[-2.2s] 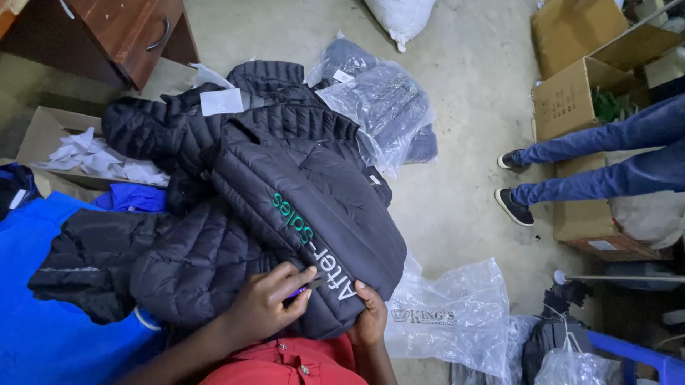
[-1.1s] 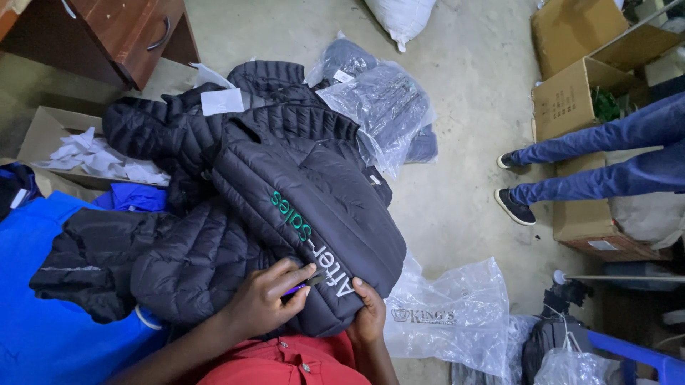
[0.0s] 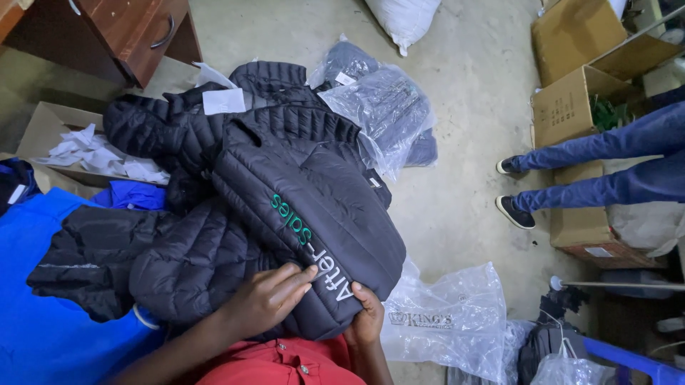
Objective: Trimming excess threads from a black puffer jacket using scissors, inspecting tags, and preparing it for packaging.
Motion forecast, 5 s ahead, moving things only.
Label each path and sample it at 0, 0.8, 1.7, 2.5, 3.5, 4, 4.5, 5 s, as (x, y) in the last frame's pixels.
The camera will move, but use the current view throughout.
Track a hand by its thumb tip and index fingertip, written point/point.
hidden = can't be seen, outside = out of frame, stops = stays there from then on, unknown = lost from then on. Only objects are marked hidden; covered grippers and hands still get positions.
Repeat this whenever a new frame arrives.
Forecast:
purple thread snips: hidden (301, 283) (307, 276) hidden (307, 267) (293, 262) stops
left hand: (305, 288)/(317, 273) (304, 288)/(310, 264) (305, 285)/(312, 265) (306, 288)/(310, 264) (298, 281)/(308, 258) (297, 278)/(308, 254) stops
right hand: (357, 289)/(347, 273) (363, 295)/(348, 270) (362, 295)/(348, 271) (362, 298)/(350, 270) (369, 298)/(350, 272) (368, 299)/(349, 272) stops

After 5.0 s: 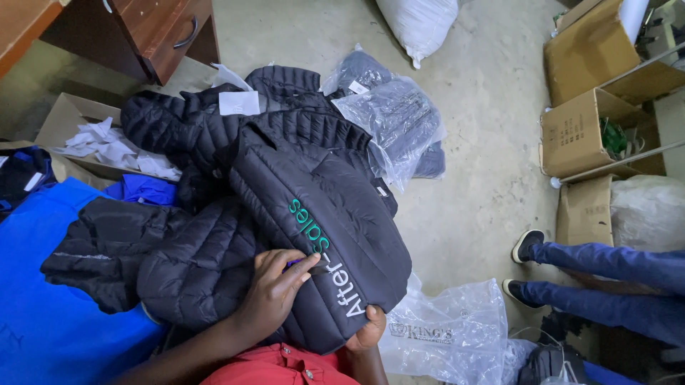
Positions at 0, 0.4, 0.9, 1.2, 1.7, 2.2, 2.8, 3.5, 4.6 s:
black puffer jacket with After-Sales lettering: (301, 237) (300, 239) (300, 237) (300, 237) (302, 242) (307, 247) (314, 253) (303, 251) (301, 254)
purple thread snips: (301, 264) (300, 260) (298, 266) (277, 244) (250, 216) (225, 194) (288, 181) (322, 298) (314, 308)
left hand: (307, 279)/(319, 257) (305, 273)/(318, 256) (306, 280)/(316, 256) (305, 278)/(315, 260) (273, 220)/(246, 196) (256, 212)/(244, 212) (305, 189)/(299, 156) (322, 307)/(331, 284) (323, 312)/(333, 289)
right hand: (366, 311)/(350, 282) (365, 315)/(350, 284) (364, 314)/(350, 281) (363, 313)/(348, 279) (365, 319)/(345, 298) (383, 319)/(402, 339) (340, 266)/(327, 264) (348, 271)/(344, 281) (351, 273)/(345, 285)

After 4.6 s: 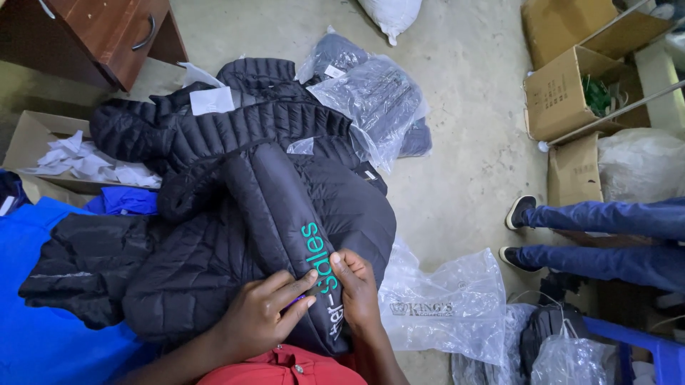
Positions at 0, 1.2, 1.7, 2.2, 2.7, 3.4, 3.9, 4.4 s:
purple thread snips: (299, 299) (316, 279) (315, 280) (297, 283) (299, 285) (313, 271) stops
left hand: (308, 302)/(316, 277) (305, 295)/(314, 279) (305, 294)/(314, 277) (305, 289)/(307, 264) (306, 290)/(309, 266) (302, 286)/(310, 268) (301, 285)/(309, 264) (302, 284)/(308, 263)
right hand: (335, 259)/(330, 272) (332, 259)/(327, 273) (332, 261)/(325, 273) (330, 263)/(325, 264) stops

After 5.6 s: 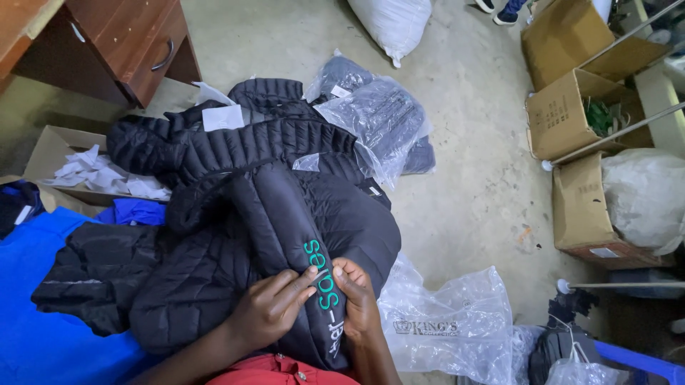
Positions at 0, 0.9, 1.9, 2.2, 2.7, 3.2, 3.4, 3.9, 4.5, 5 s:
purple thread snips: (318, 278) (318, 276) (317, 277) (305, 283) (300, 292) (302, 287) (303, 286) (295, 290) (311, 280) (309, 278)
left hand: (309, 290)/(315, 271) (310, 293)/(316, 272) (309, 290)/(316, 268) (310, 291)/(311, 266) (300, 298)/(306, 278) stops
right hand: (335, 270)/(328, 270) (335, 271)/(329, 270) (339, 268)/(332, 267) (337, 270)/(332, 269) (328, 275)/(315, 274) (330, 272)/(320, 278) stops

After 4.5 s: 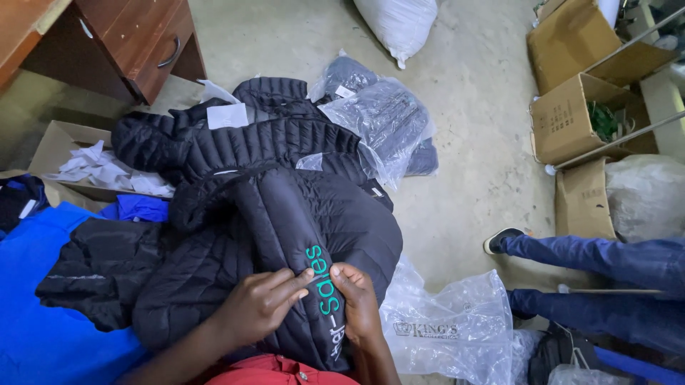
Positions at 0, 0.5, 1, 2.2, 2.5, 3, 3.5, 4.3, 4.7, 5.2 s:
purple thread snips: (315, 280) (313, 278) (299, 279) (293, 282) (298, 277) (303, 274) stops
left hand: (301, 296)/(310, 278) (300, 293)/(309, 274) (302, 289)/(305, 268) (305, 286)/(308, 263) (300, 286)/(308, 268) (298, 287)/(307, 269) (299, 287)/(307, 270) (300, 286)/(306, 266) stops
right hand: (333, 271)/(326, 281) (333, 272)/(325, 279) (333, 275)/(320, 260) (331, 276)/(316, 263) (330, 277)/(312, 273) stops

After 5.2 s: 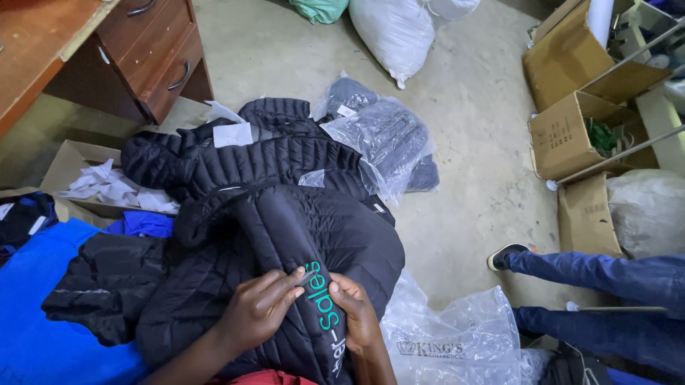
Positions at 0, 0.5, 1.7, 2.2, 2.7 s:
black puffer jacket with After-Sales lettering: (288, 272) (289, 272) (283, 267) (281, 272) (281, 255)
purple thread snips: (304, 279) (306, 279) (289, 320) (79, 266) outside
left hand: (298, 292)/(302, 274) (299, 292)/(305, 274) (299, 332)/(319, 316) (297, 306)/(321, 285) outside
right hand: (330, 288)/(313, 278) (329, 288)/(312, 281) (330, 260)/(317, 264) (337, 264)/(325, 256) (343, 251)/(333, 250)

